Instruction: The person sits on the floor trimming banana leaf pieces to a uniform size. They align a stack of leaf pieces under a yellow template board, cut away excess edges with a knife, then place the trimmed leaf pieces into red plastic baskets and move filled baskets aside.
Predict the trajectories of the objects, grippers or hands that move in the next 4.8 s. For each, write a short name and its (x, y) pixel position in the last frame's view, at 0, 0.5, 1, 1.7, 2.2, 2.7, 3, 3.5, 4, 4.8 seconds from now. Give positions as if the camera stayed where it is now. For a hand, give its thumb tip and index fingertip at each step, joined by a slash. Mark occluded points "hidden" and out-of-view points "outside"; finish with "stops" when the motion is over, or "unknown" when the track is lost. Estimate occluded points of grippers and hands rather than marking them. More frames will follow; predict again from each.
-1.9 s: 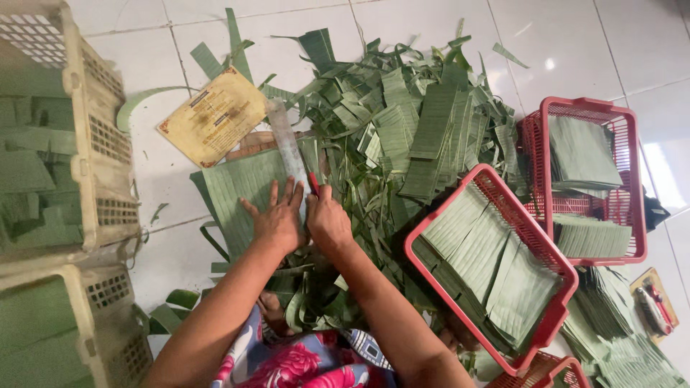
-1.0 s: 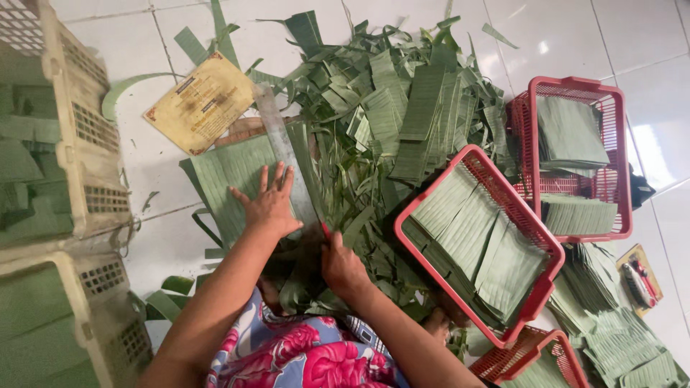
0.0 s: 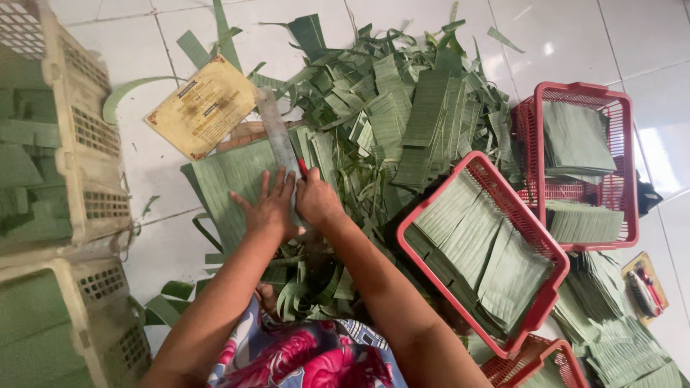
red-handled knife: (303, 169) (348, 249) (328, 207) (346, 198) (346, 198) (346, 198) (348, 196) (349, 198) (337, 198) (347, 199)
long metal ruler: (288, 167) (291, 172) (292, 173) (292, 172) (268, 201) (265, 200) (267, 204) stops
bunch of thin banana leaf strips: (315, 156) (315, 156) (338, 165) (338, 157) stops
left hand: (299, 236)/(290, 176) (301, 232)/(290, 172) (299, 232)/(290, 172) (302, 232)/(289, 168) (266, 228)/(249, 177) (275, 239)/(258, 190) (275, 241)/(276, 191) (275, 243)/(278, 196) (276, 244)/(278, 195) (276, 248)/(278, 196)
right hand: (297, 178)/(310, 178) (345, 267)/(354, 262) (324, 223)/(327, 223) (321, 239)/(337, 209) (292, 279)/(301, 243) (294, 265)/(301, 241) (348, 217)/(366, 206) (329, 213)/(356, 214) (314, 213)/(344, 213) (331, 211)/(352, 211)

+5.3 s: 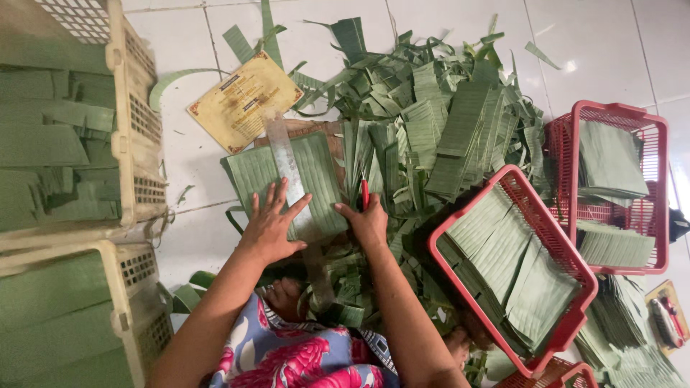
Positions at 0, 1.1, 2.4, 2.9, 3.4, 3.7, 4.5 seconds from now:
red-handled knife: (365, 193) (399, 200) (304, 177) (393, 194) (364, 204) (366, 203) (304, 177)
left hand: (303, 248)/(309, 196) (302, 247)/(307, 193) (302, 248)/(288, 185) (303, 245)/(289, 185) (303, 246)/(299, 188) (303, 246)/(297, 185) (302, 247)/(291, 184)
right hand: (337, 207)/(364, 206) (388, 205)/(398, 202) (299, 193)/(300, 194) (376, 204)/(391, 206) (341, 218)/(361, 215) (347, 215)/(367, 212) (298, 188)/(311, 190)

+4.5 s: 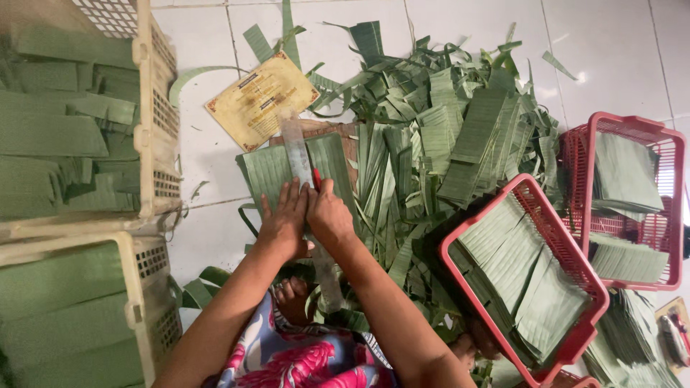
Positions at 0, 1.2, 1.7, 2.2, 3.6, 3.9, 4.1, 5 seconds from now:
red-handled knife: (317, 178) (336, 258) (343, 238) (317, 175) (347, 300) stops
right hand: (311, 189)/(323, 191) (333, 274)/(343, 270) (339, 260)/(346, 255) (309, 184)/(325, 187) (336, 177)/(358, 172) (325, 186)/(353, 177) (325, 188)/(352, 173) (322, 191)/(345, 174)

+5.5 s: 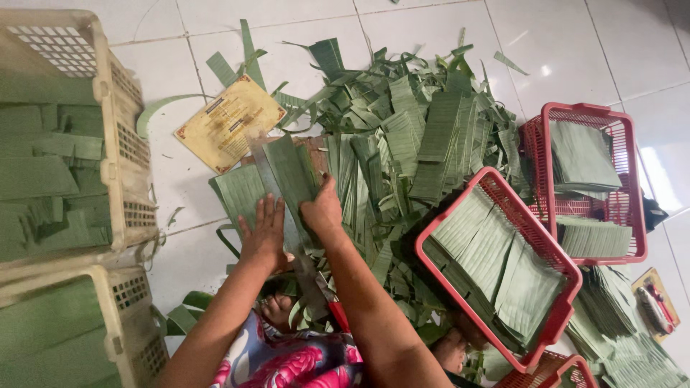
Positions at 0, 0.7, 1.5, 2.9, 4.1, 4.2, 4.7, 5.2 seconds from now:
long metal ruler: (287, 221) (282, 224) (276, 228) (279, 227) (280, 224) (282, 224) (283, 220) (351, 193)
narrow stack of banana leaf rectangles: (298, 189) (345, 174) (608, 260) (464, 216) (464, 224) stops
right hand: (304, 200)/(324, 174) (351, 188)/(364, 168) (609, 261)/(625, 260) (461, 226)/(485, 224) (437, 251)/(459, 233) (430, 246)/(444, 234) (315, 264)/(321, 242) (366, 230)/(368, 225)

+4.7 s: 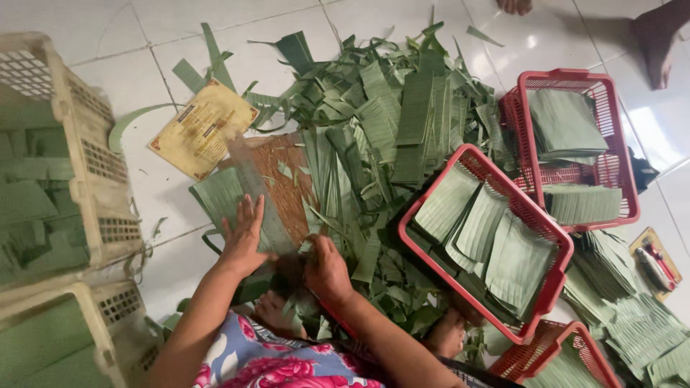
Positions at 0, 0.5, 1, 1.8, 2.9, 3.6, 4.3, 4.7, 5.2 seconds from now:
red-handled knife: (332, 315) (332, 315) (349, 284) (297, 250) (327, 268) (356, 232) stops
long metal ruler: (267, 219) (332, 185) (346, 164) (346, 164) (346, 164) (346, 164) (346, 164) (346, 164) (345, 156)
wide stack of banana leaf sheets: (234, 211) (234, 211) (234, 211) (234, 211) (234, 211) (240, 210) (239, 211) (269, 201) (273, 198)
left hand: (277, 257)/(260, 194) (275, 263)/(265, 201) (278, 260)/(263, 204) (283, 251)/(265, 200) (285, 252)/(265, 200) (276, 243)/(261, 197) (277, 246)/(259, 201) (309, 232)/(300, 190) (308, 230)/(304, 190)
right hand: (304, 258)/(308, 237) (352, 219)/(353, 214) (348, 310)/(363, 291) (296, 267)/(307, 266) (326, 282)/(335, 280) (276, 241)/(281, 234) (273, 240)/(278, 229) (311, 220)/(311, 215) (356, 209)/(364, 200)

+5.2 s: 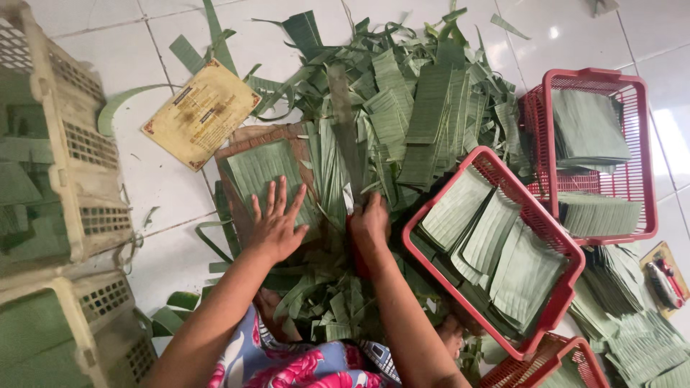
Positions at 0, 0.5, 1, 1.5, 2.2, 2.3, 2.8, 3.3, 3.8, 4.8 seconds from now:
red-handled knife: (354, 224) (354, 224) (354, 224) (351, 228) (341, 208) (333, 204) (336, 201) (333, 187) (331, 181) (330, 181)
long metal ruler: (350, 151) (316, 142) (270, 212) (271, 217) (272, 221) (272, 222) (267, 225) (271, 220) (267, 222) (270, 228)
left hand: (307, 225)/(304, 183) (293, 211)/(276, 169) (277, 218)/(267, 181) (281, 225)/(269, 185) (287, 231)/(282, 187) (288, 230)/(281, 187) (287, 231)/(276, 187) (286, 232)/(276, 187) (282, 242)/(266, 186) (275, 256)/(267, 187)
right hand: (358, 205)/(367, 197) (339, 219)/(335, 221) (296, 265)/(294, 272) (341, 241)/(359, 229) (315, 222)/(343, 208) (307, 218)/(338, 203) (312, 217)/(339, 203) (306, 202)/(337, 192) (305, 197)/(337, 183) (305, 196)/(336, 183)

